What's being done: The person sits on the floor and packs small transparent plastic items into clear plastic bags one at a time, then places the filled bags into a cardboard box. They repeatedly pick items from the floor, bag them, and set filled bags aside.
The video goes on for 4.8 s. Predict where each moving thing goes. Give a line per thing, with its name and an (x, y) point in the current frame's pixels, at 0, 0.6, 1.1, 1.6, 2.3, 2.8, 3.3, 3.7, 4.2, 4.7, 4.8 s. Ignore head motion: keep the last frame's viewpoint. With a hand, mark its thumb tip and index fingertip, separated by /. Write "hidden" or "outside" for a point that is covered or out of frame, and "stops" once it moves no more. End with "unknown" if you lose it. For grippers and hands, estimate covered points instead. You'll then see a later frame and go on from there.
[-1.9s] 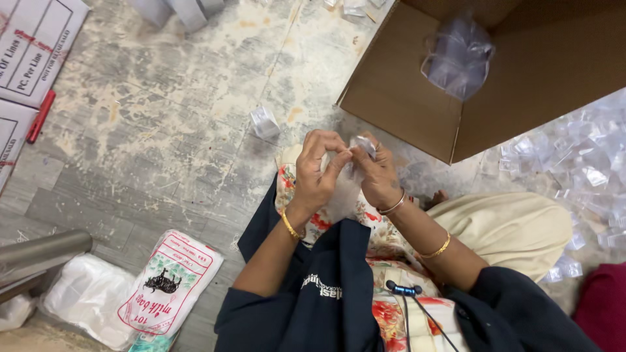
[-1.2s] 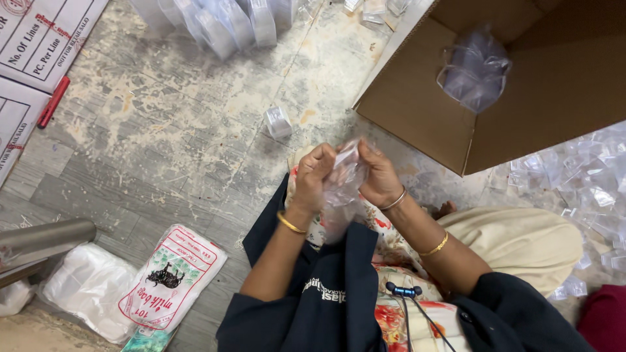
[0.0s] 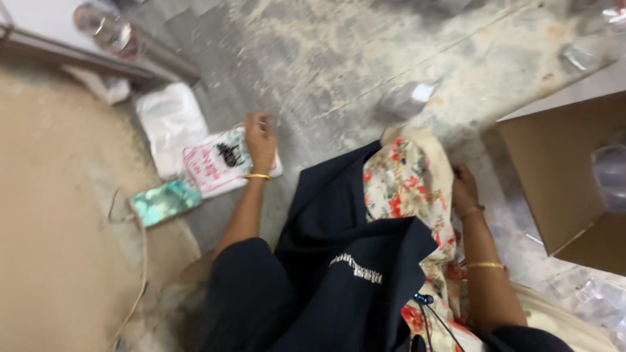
red-printed milk bag packet: (227, 159) (246, 152) (290, 147) (288, 151) (276, 158) stops
bunch of clear plastic bags: hidden hidden hidden hidden (239, 128) (252, 156) (369, 192) (395, 183) (410, 173) (419, 176) (423, 178)
left hand: (268, 122)/(267, 115) (210, 148)/(219, 139) (260, 145)/(257, 134) (258, 143)/(255, 138) (245, 131)/(229, 108) (255, 142)/(263, 118) (383, 187)/(400, 107) (387, 157)/(390, 132) (388, 148)/(391, 146) (399, 145)/(385, 154) (405, 154)/(395, 154)
right hand: (443, 167)/(442, 164) (443, 185)/(443, 184) (436, 188)/(444, 180) (437, 189)/(446, 177) (437, 188)/(446, 177) (445, 168)/(456, 153) (397, 166)/(390, 150) (435, 156)/(446, 148) (454, 160)/(448, 149) (455, 160)/(451, 156) (459, 165)/(452, 156)

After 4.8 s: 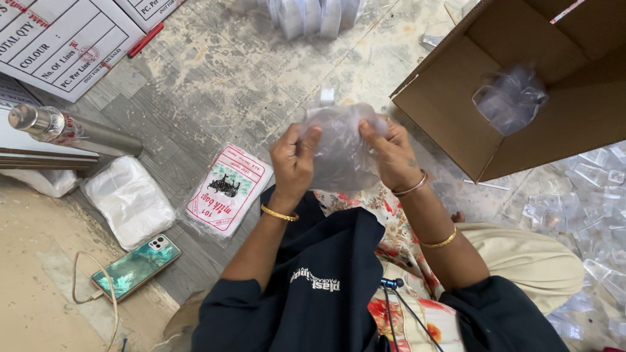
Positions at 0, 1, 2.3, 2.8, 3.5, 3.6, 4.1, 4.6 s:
bunch of clear plastic bags: (342, 147) (360, 139) (409, 141) (401, 164) (413, 167) (404, 170) (396, 165) (387, 164)
stack of clear plastic cups: hidden hidden hidden (294, 13) (291, 12) (298, 50) (299, 74) (326, 89)
left hand: (318, 130)/(313, 136) (363, 122)/(356, 139) (306, 96)/(308, 101) (327, 89)/(317, 79) (301, 27)/(287, 1) (306, 60)/(297, 34) (313, 90)/(294, 64) (328, 106)/(321, 73)
right hand: (365, 128)/(358, 124) (370, 134)/(363, 124) (425, 133)/(435, 131) (424, 126)/(423, 131) (435, 147)/(438, 146) (427, 146)/(427, 145) (421, 139)/(426, 140) (412, 135)/(412, 138)

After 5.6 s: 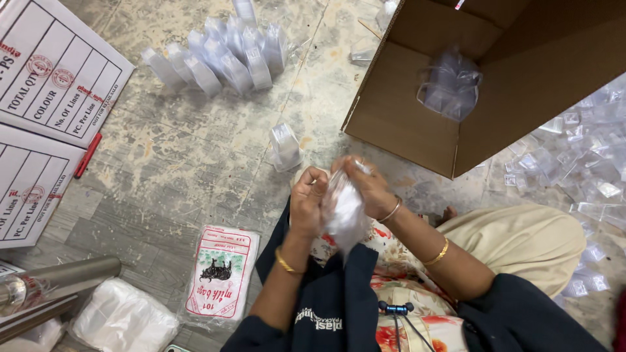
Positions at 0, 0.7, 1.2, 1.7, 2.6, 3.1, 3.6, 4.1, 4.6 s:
bunch of clear plastic bags: (344, 200) (310, 156) (339, 172) (406, 197) (394, 202) (398, 188) (368, 179) (360, 185) (352, 185)
stack of clear plastic cups: (287, 156) (287, 156) (288, 154) (337, 150) (418, 83) stops
stack of clear plastic cups: (284, 140) (284, 140) (286, 140) (337, 120) (426, 63) stops
stack of clear plastic cups: hidden hidden hidden (264, 66) (264, 66) (258, 64) (277, 157) stops
clear plastic bag: (286, 159) (287, 158) (288, 157) (335, 157) (437, 77) hidden hidden hidden hidden
clear plastic bag: (342, 215) (288, 147) (286, 145) (334, 131) (423, 70) stops
left hand: (321, 177)/(323, 184) (273, 133)/(270, 129) (306, 157)/(289, 139) (342, 167)/(330, 132) (399, 101)/(404, 85) (258, 64)/(255, 43) (288, 150)/(280, 130) (345, 159)/(336, 154) (339, 157)/(334, 161)
right hand: (350, 165)/(341, 176) (293, 131)/(298, 123) (341, 171)/(340, 148) (416, 196)/(420, 186) (400, 200)/(399, 194) (411, 184)/(410, 178) (376, 150)/(379, 147) (356, 153)/(358, 150) (346, 151)/(352, 149)

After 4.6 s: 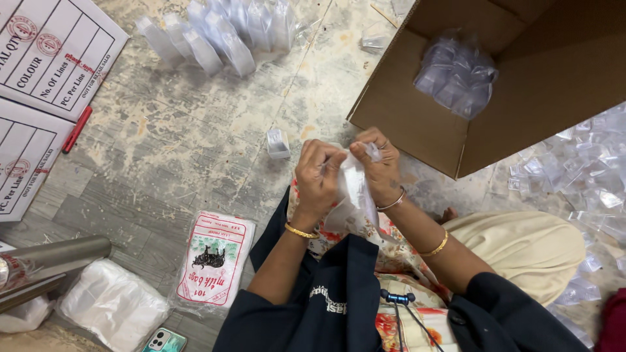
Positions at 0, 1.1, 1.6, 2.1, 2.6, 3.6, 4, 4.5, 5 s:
bunch of clear plastic bags: (356, 182) (337, 180) (305, 155) (320, 144) (351, 155) (354, 155) (347, 173) (348, 170) (333, 169)
stack of clear plastic cups: hidden (236, 54) (236, 54) (231, 39) (259, 93) (282, 136) stops
clear plastic bag: (354, 196) (334, 213) (282, 149) (284, 151) (284, 151) (284, 151) (284, 151) (284, 151) hidden
clear plastic bag: hidden hidden hidden hidden hidden hidden hidden (349, 187) (315, 175)
left hand: (345, 152)/(339, 156) (305, 172)/(304, 169) (267, 135)/(264, 134) (247, 49)/(222, 21) (276, 91)/(254, 74) (296, 152)/(271, 107) (335, 133)/(330, 138) (342, 160)/(333, 159) (279, 152)/(275, 150)
right hand: (352, 146)/(358, 144) (340, 142)/(339, 151) (289, 139)/(290, 130) (322, 136)/(322, 118) (347, 137)/(356, 133) (360, 134)/(365, 128) (346, 140)/(351, 140) (351, 132)/(349, 134) (328, 150)/(333, 152)

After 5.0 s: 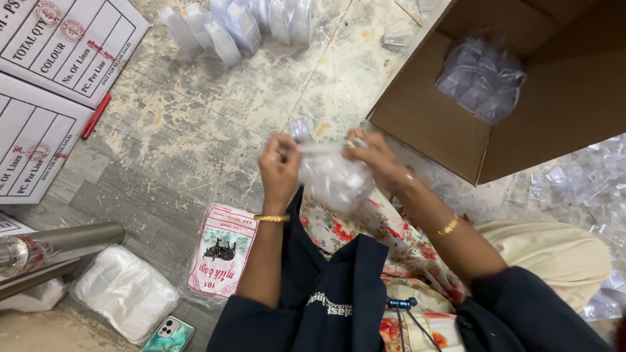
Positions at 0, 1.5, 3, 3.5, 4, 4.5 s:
bunch of clear plastic bags: (350, 168) hidden (405, 194) (407, 202) (391, 172) (371, 171)
stack of clear plastic cups: (302, 135) (414, 106) (436, 68) stops
stack of clear plastic cups: (300, 125) (448, 50) (451, 41) stops
stack of clear plastic cups: hidden (322, 14) (302, 4) (298, 66) (295, 135) (295, 135)
clear plastic bag: hidden (411, 121) (434, 71) stops
clear plastic bag: (331, 174) (428, 77) (445, 52) stops
left hand: (296, 149)/(291, 147) (423, 124)/(399, 87) (313, 18)/outside (312, 44)/(306, 49) (341, 136)/(336, 118) (372, 163)/(365, 157)
right hand: (346, 149)/(351, 151) (365, 183)/(369, 181) (418, 188)/(417, 183) (412, 193)/(415, 186) (398, 158)/(399, 157) (381, 149)/(383, 154)

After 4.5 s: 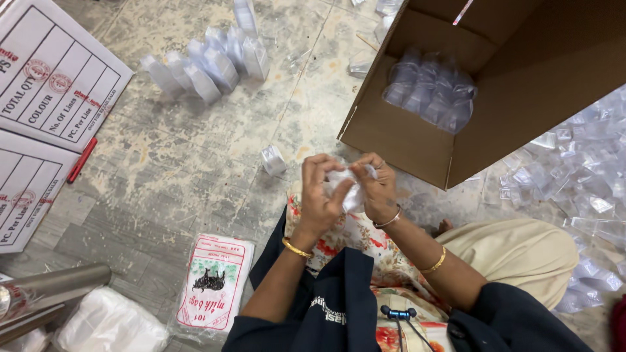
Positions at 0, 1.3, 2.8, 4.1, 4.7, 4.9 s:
bunch of clear plastic bags: (345, 186) (298, 150) (361, 189) (312, 160) (318, 168) (328, 172)
stack of clear plastic cups: (273, 160) (273, 160) (273, 160) hidden (282, 171) (285, 169)
stack of clear plastic cups: (203, 84) (203, 84) (273, 153) (268, 155) (284, 158) (287, 157)
clear plastic bag: (341, 191) (277, 171) (277, 171) hidden hidden (285, 174)
left hand: (344, 178)/(337, 173) (220, 124)/(196, 117) (286, 166)/(263, 141) (249, 143)/(242, 137) (291, 173)/(273, 147) (300, 174)/(278, 149)
right hand: (353, 165)/(356, 170) (292, 151)/(293, 123) (364, 167)/(370, 158) (283, 135)/(290, 138) (288, 152)/(287, 141) (295, 157)/(295, 149)

